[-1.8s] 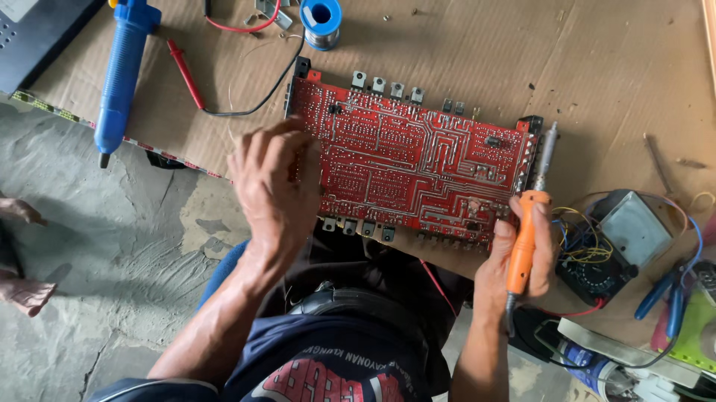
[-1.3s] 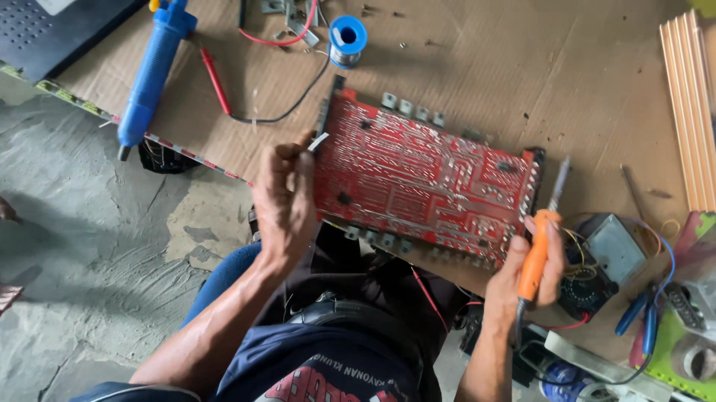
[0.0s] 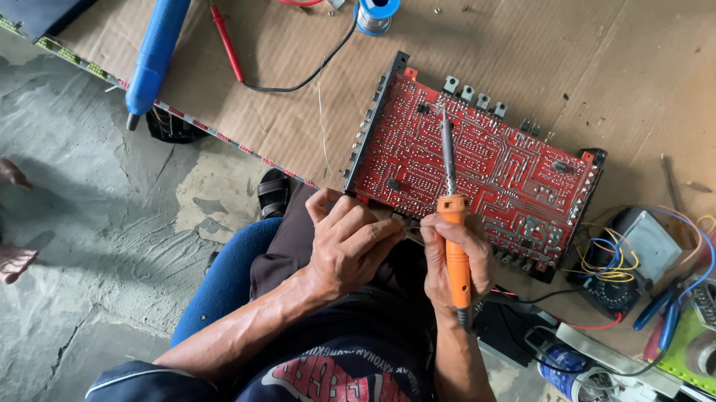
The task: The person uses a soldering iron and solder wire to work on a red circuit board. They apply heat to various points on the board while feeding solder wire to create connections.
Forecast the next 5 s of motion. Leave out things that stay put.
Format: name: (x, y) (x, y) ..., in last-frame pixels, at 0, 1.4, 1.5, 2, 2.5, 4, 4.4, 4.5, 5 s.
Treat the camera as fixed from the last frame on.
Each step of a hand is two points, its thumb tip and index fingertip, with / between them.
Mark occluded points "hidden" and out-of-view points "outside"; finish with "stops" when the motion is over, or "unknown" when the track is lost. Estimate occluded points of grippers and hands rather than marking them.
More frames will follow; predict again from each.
orange soldering iron: (453, 223) (468, 215) (470, 215) (469, 215) (450, 220) (490, 262) stops
strand of solder wire: (323, 140) (290, 127) (296, 126) (298, 129) (314, 144) (303, 100) (296, 102) (298, 102) (302, 122)
left hand: (402, 233)/(403, 224) (375, 209)/(384, 170) (386, 210)/(388, 169) (380, 211)/(384, 184) (379, 229)/(375, 219) (369, 196)/(380, 190) (361, 190)/(376, 175) (362, 190)/(377, 177) (361, 190)/(362, 183)
right hand: (424, 221)/(438, 222) (449, 220)/(457, 216) (451, 218)/(458, 216) (450, 222)/(457, 217) (421, 233)/(436, 211) (483, 276)/(489, 262) (489, 279)/(495, 266) stops

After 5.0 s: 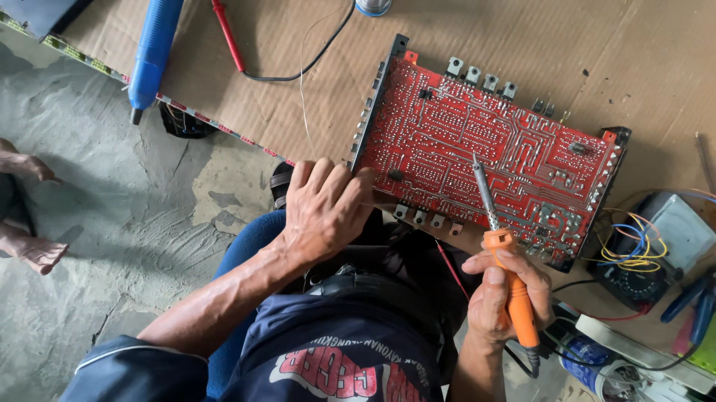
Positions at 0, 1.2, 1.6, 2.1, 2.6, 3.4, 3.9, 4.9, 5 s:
orange soldering iron: (503, 257) (483, 220) (478, 223) (461, 226) (471, 221) (451, 261) (437, 262) (431, 264) (439, 268)
strand of solder wire: (304, 112) (310, 123) (313, 131) (333, 138) (297, 129) (309, 129) stops
left hand: (366, 180)/(368, 172) (394, 198)/(384, 158) (388, 211)/(378, 196) (407, 236)/(404, 227) (350, 188)/(344, 191) (355, 193)/(358, 175) (354, 193)/(357, 176) (356, 192)/(355, 182) (355, 195)/(356, 176)
right hand: (498, 272)/(505, 258) (461, 230)/(477, 216) (449, 238)/(466, 220) (433, 234)/(449, 227) (433, 226)/(459, 214) (453, 275)/(464, 257) (438, 273)/(445, 258) (434, 276)/(436, 264) (441, 282)/(448, 268)

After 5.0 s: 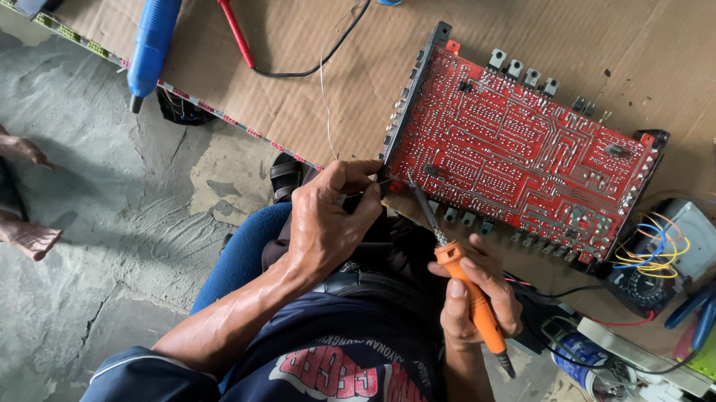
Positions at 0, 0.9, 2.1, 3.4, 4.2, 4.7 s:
left hand: (374, 190)/(376, 171) (377, 189)/(371, 190) (378, 187)/(378, 175) stops

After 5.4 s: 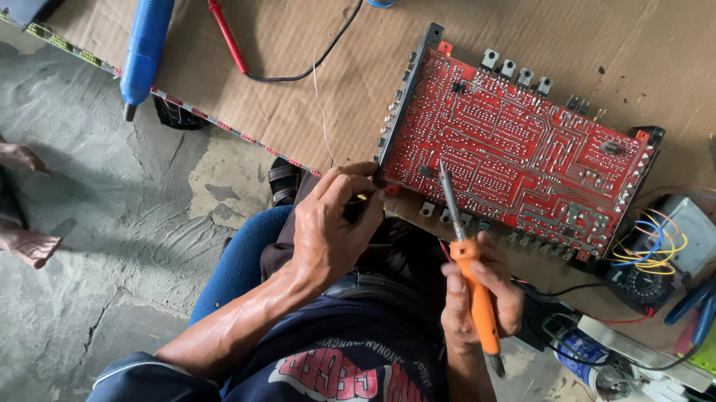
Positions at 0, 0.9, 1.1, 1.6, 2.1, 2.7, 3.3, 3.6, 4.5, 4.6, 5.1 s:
orange soldering iron: (470, 266) (467, 273) (466, 273) (468, 274) (464, 271) (464, 270) (479, 278) (472, 265) (467, 269) stops
strand of solder wire: (324, 125) (328, 132) (329, 132) (324, 127) (328, 125) (328, 125) (325, 124) (329, 134) (335, 115) stops
left hand: (378, 195)/(375, 194) (379, 211)/(372, 215) (382, 209)/(376, 211) (376, 199)/(370, 201) (383, 199)/(378, 203) (386, 197)/(379, 200) (376, 194)/(370, 198) (385, 208)/(379, 203) (385, 191)/(381, 189) stops
right hand: (463, 283)/(479, 273) (469, 281)/(477, 271) (470, 281)/(475, 274) (475, 284)/(479, 274) (470, 281)/(473, 271) (468, 279)/(471, 270) (484, 287)/(493, 277) (463, 281)/(482, 266) (469, 278)/(473, 270) stops

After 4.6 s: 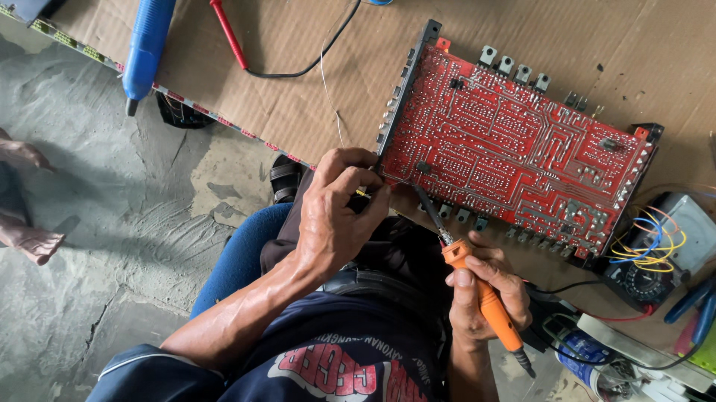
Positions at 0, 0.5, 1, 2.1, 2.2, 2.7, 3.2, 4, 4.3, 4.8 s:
red circuit board: (512, 144) (512, 144) (512, 144) (512, 144) (512, 144) (512, 144) (512, 147) (513, 143) (526, 166) (544, 197)
orange soldering iron: (465, 266) (464, 265) (484, 265) (500, 248) (494, 231) (456, 158) (638, 208) outside outside outside
strand of solder wire: (336, 112) (336, 111) (336, 121) (334, 110) (343, 122) (338, 112) (333, 102) (336, 96) (314, 110) (316, 121)
left hand: (384, 188)/(380, 186) (384, 187)/(380, 186) (382, 199)/(378, 197) (382, 185)/(369, 184) (394, 216)/(389, 215) (364, 182)/(366, 170) (356, 144)/(372, 135) (382, 150)/(383, 127) (359, 171)/(362, 148) (359, 186)/(359, 161)
right hand: (467, 273)/(472, 266) (466, 273)/(471, 266) (472, 285)/(495, 265) (484, 265)/(507, 246) (466, 252)/(491, 229) (424, 170)/(447, 150) (599, 204)/(643, 195) (665, 202)/outside outside outside

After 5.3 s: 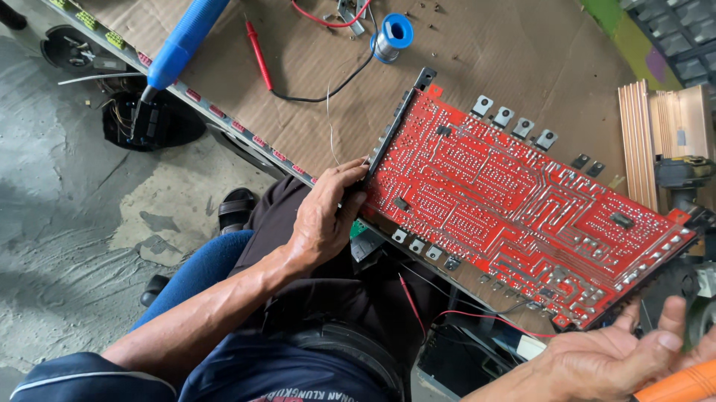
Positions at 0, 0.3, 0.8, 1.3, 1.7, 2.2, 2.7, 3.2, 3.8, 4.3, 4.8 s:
red circuit board: (524, 205) (526, 211) (533, 215) (521, 212) (532, 214) (522, 213) (490, 205) (508, 205) (508, 205) (508, 205) (479, 197)
orange soldering iron: (688, 386) (699, 401) outside (704, 334) outside (691, 325) (617, 280) (587, 269) (520, 252) (567, 257) (574, 254)
strand of solder wire: (332, 134) (336, 136) (342, 142) (349, 138) (357, 138) (360, 138) (359, 133) (435, 139) (441, 156) (399, 138) (390, 147)
left hand: (363, 193)/(366, 170) (363, 195)/(366, 173) (366, 197)/(370, 177) (374, 193)/(380, 174) (378, 194)/(383, 173) (380, 193)/(386, 173) (379, 181)/(379, 173) (464, 205)/(487, 203) (492, 248)/(500, 241) (456, 207)/(455, 202) (441, 225)/(435, 222)
right hand: (671, 333)/(705, 314) (681, 345)/outside (685, 347)/outside (643, 316)/outside (651, 328)/outside (635, 315)/(709, 330) (581, 275)/(627, 275) (564, 273)/(588, 270) (496, 250)/(516, 250) (544, 255)/(563, 253) (545, 255)/(574, 248)

